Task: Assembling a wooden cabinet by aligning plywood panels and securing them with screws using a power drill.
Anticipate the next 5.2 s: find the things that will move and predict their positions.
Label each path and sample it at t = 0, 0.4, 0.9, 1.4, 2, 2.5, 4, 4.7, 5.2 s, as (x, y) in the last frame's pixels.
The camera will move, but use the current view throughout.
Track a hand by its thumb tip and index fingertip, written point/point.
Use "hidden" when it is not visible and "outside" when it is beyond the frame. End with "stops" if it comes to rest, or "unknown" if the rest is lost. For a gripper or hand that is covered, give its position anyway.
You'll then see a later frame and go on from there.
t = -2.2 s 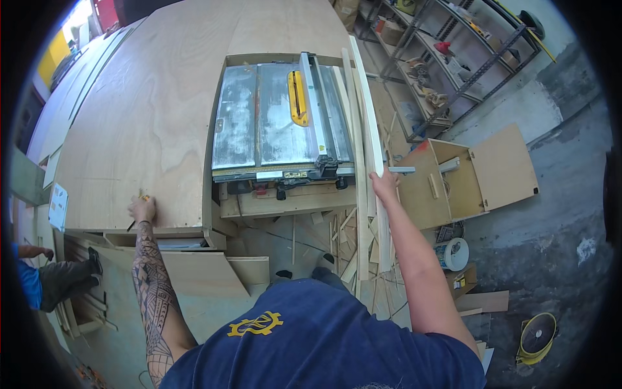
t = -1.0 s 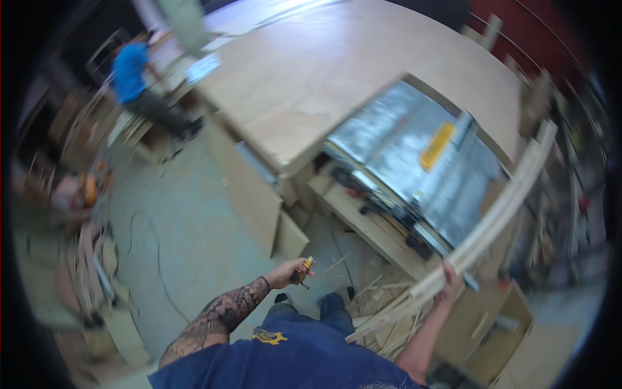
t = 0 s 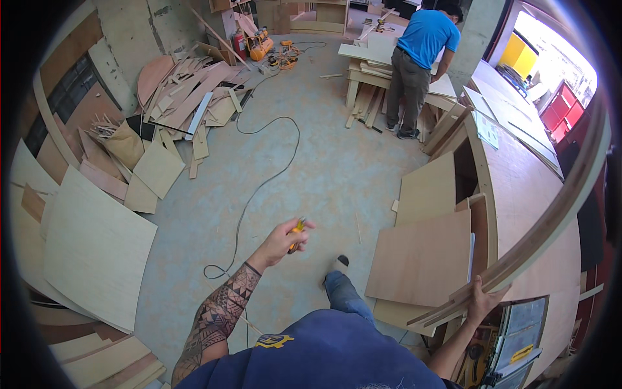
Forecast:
yellow and black tape measure: (295, 236) (396, 58) (327, 28) (296, 80) (282, 55) (276, 44) hidden (298, 16) (300, 0)
bundle of long pale wood strips: (544, 229) (424, 63) (329, 54) (323, 59) (325, 28) (327, 15) outside outside outside
left hand: (307, 235)/(312, 229) (380, 20)/(409, 62) (324, 24)/(336, 29) (301, 76)/(295, 82) (264, 96)/(259, 101) (280, 42)/(278, 46) (292, 29)/(291, 30) (299, 15)/(298, 16) (302, 1)/(300, 0)
right hand: (482, 279)/(509, 275) (413, 196)/(430, 175) (355, 144)/(364, 128) (341, 104)/(350, 96) (329, 48)/(334, 50) (329, 32)/(334, 33) (326, 7)/(330, 7) (329, 2)/(333, 2) (334, 2)/(339, 5)

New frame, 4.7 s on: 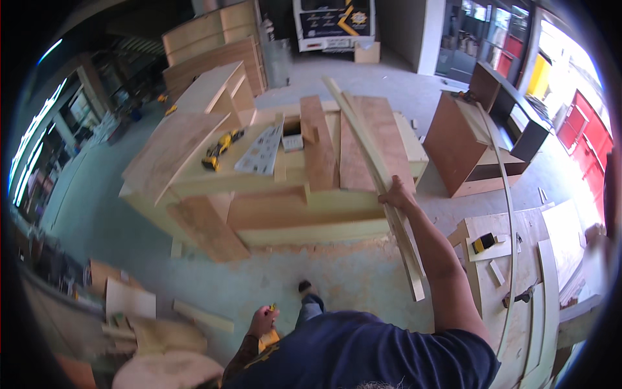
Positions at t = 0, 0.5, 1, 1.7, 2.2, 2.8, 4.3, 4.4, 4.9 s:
yellow and black tape measure: (271, 310) (239, 159) stops
bundle of long pale wood strips: (379, 175) (364, 148) (354, 145) (348, 133) stops
short pale wood strip: hidden hidden (360, 129) (368, 136) (370, 123) (403, 73) (380, 58) (373, 63) (374, 69)
short pale wood strip: hidden hidden (357, 131) (365, 137) (366, 125) (397, 71) (374, 57) (368, 62) (369, 68)
left hand: (278, 311)/(275, 314) (247, 164)/(239, 158) (234, 161)/(223, 155) (364, 169)/(365, 152) (366, 142)/(349, 130) (388, 97)/(392, 91) (383, 90)/(388, 89) (378, 88)/(383, 88) (377, 102)/(370, 100)
right hand: (379, 200)/(390, 182) (379, 155)/(394, 161) (380, 164)/(392, 167) (386, 166)/(393, 166) (387, 168)/(393, 168) (373, 125)/(381, 117) (372, 125)/(370, 116) stops

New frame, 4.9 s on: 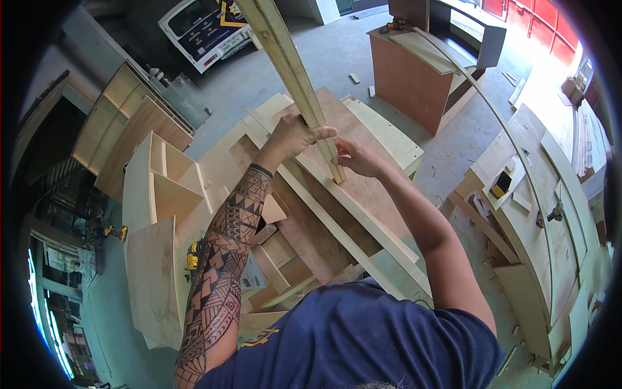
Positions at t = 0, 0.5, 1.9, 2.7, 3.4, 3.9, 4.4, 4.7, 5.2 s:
short pale wood strip: (298, 78) (284, 47) (154, 250) (163, 305) (160, 317) (154, 305) (149, 313) (149, 313) hidden
short pale wood strip: (290, 81) (275, 52) (159, 249) (167, 306) (162, 319) (158, 307) (150, 316) (150, 316) hidden
rectangular brown plywood panel: (235, 326) (235, 326) (235, 326) (235, 324) (240, 347) outside (122, 348) (100, 318) (141, 287)
left hand: (334, 134)/(320, 130) (335, 131)/(319, 135) (177, 270)/(195, 264) (227, 326)/(208, 322) (234, 360)/(230, 358) outside unknown
right hand: (336, 161)/(329, 146) (337, 163)/(329, 152) (236, 260)/(222, 244) (199, 299)/(194, 285) (184, 314)/(179, 299) (177, 302)/(172, 289) (162, 336)/(161, 328) (143, 317)/(149, 306) (174, 293)/(180, 297)

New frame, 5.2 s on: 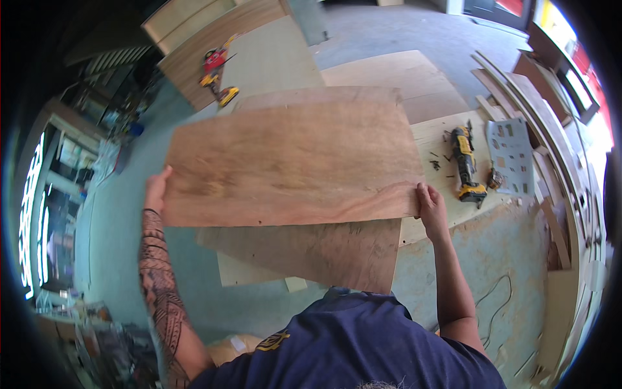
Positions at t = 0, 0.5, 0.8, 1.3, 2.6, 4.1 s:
rectangular brown plywood panel: (292, 165) (303, 172) (297, 172) (297, 183) (305, 180) (307, 180)
left hand: (171, 165)/(172, 172) (228, 171)/(226, 172) (218, 195)/(213, 196) (223, 212)/(218, 209) (222, 223)/(216, 210) (212, 210)/(215, 206)
right hand: (423, 181)/(415, 192) (418, 191)/(423, 193) (427, 208)/(431, 206) (437, 215)/(441, 214) (441, 206)/(439, 200) (430, 222)/(429, 209)

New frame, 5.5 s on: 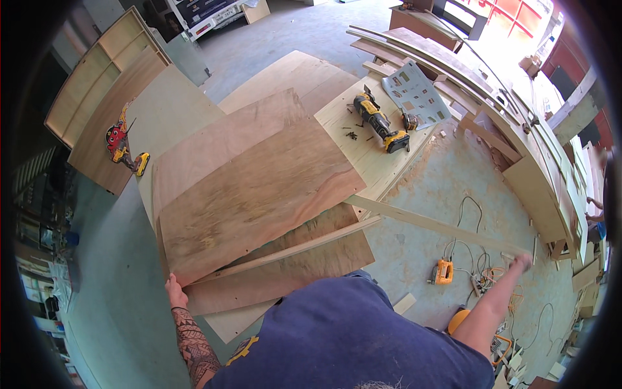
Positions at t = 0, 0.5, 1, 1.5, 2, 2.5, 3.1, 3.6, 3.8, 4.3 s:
short pale wood strip: (437, 227) (462, 161) (365, 139) (355, 149) (351, 145) stops
short pale wood strip: (287, 252) (287, 252) (287, 252) (287, 252) (287, 252) (278, 253) (267, 254) stops
rectangular brown plywood panel: (255, 199) (257, 203) (259, 198) (258, 198) (255, 204) (257, 209) (244, 213) (241, 211) stops
left hand: (177, 260)/(182, 262) (171, 275)/(177, 276) (175, 270)/(177, 273) (174, 273)/(179, 274) (178, 276)/(181, 277) (181, 282)/(183, 282) (188, 297)/(182, 291) (188, 290)/(183, 286) stops
right hand: (527, 264)/(526, 265) (523, 253)/(521, 259) (446, 210)/(438, 205) (412, 217)/(411, 217) (362, 182)/(367, 184) (370, 186)/(373, 183) (372, 194)/(371, 179) (372, 186)/(372, 177) stops

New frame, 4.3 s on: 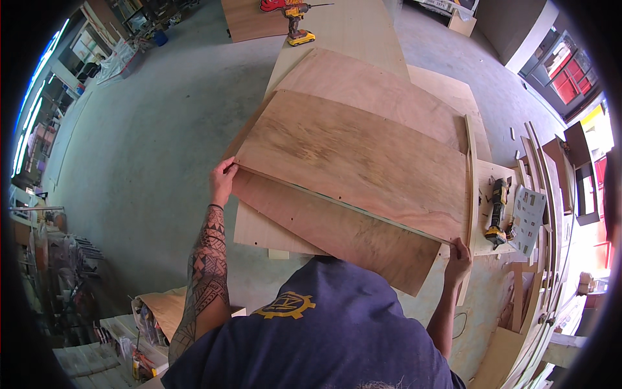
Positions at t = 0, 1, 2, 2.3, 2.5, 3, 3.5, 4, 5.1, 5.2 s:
rectangular brown plywood panel: (356, 159) (356, 157) (367, 162) (367, 163) (368, 163) (365, 161) (365, 158) (354, 156) (368, 162) (369, 163)

